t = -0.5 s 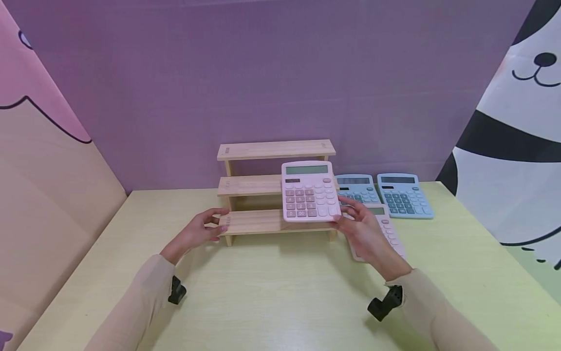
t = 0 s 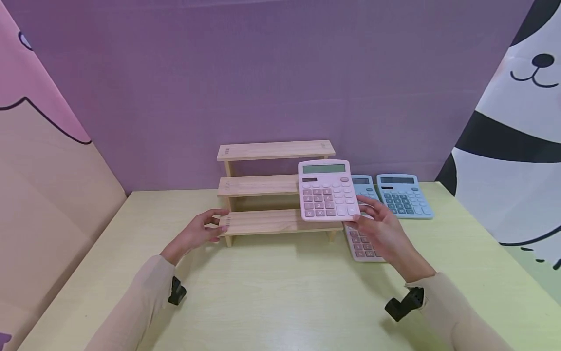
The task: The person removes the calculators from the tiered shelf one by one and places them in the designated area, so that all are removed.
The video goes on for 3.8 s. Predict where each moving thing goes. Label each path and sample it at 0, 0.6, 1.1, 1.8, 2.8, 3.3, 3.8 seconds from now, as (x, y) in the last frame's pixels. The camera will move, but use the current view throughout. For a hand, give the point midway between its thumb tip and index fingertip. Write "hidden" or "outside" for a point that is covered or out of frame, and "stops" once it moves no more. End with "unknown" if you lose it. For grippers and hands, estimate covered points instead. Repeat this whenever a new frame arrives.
pink calculator: (328, 190) (353, 190) (375, 192) (397, 201) (421, 216) (428, 226) hidden
right hand: (360, 204) (385, 204) (409, 207) (432, 218) (458, 231) (466, 237) unknown

